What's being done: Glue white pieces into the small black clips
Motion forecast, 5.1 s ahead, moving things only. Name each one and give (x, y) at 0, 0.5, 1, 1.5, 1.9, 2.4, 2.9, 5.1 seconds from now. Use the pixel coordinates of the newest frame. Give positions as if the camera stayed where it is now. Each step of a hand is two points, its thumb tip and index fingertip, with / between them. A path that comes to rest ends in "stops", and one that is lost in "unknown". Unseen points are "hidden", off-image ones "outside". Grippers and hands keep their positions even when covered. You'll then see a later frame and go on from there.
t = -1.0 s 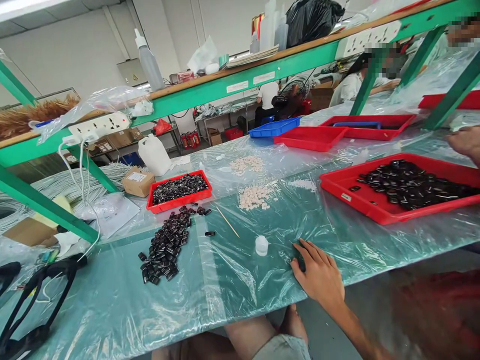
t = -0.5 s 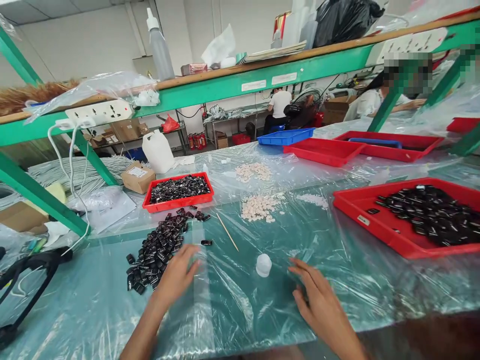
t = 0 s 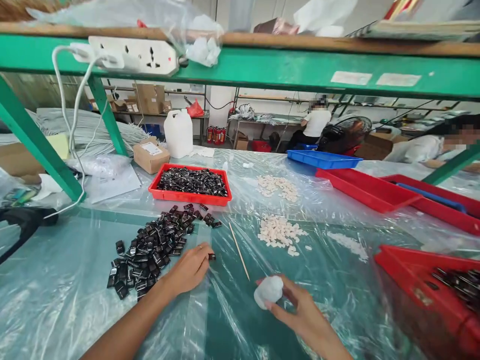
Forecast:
small translucent glue bottle: (269, 291) (236, 256) (238, 258) (239, 261) (242, 265) (245, 271) (246, 268) (245, 259)
left hand: (209, 257)/(211, 261) (212, 257)/(215, 256) (212, 256)/(219, 253) (216, 259)/(222, 256) (217, 260)/(224, 253) (218, 259)/(223, 255) (218, 259)/(224, 257) (217, 258)/(219, 258)
right hand: (262, 296)/(261, 287) (233, 264)/(232, 256) (243, 269)/(235, 247) (245, 272)/(236, 250) (250, 276)/(240, 256) (252, 292)/(242, 264) (249, 286)/(242, 259) (240, 268)/(244, 255)

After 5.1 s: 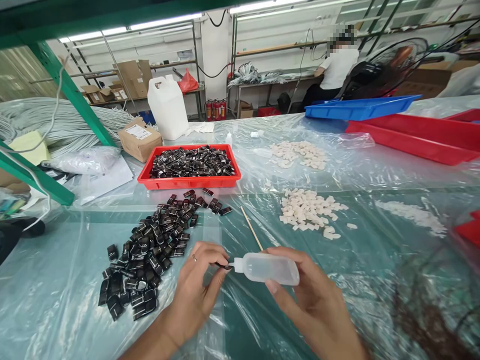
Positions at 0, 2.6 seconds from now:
small translucent glue bottle: (267, 268) (289, 233)
small black clip: (223, 266) (234, 272)
left hand: (225, 264)/(227, 266) (239, 283)/(233, 262)
right hand: (260, 278)/(265, 258) (330, 203)/(325, 204)

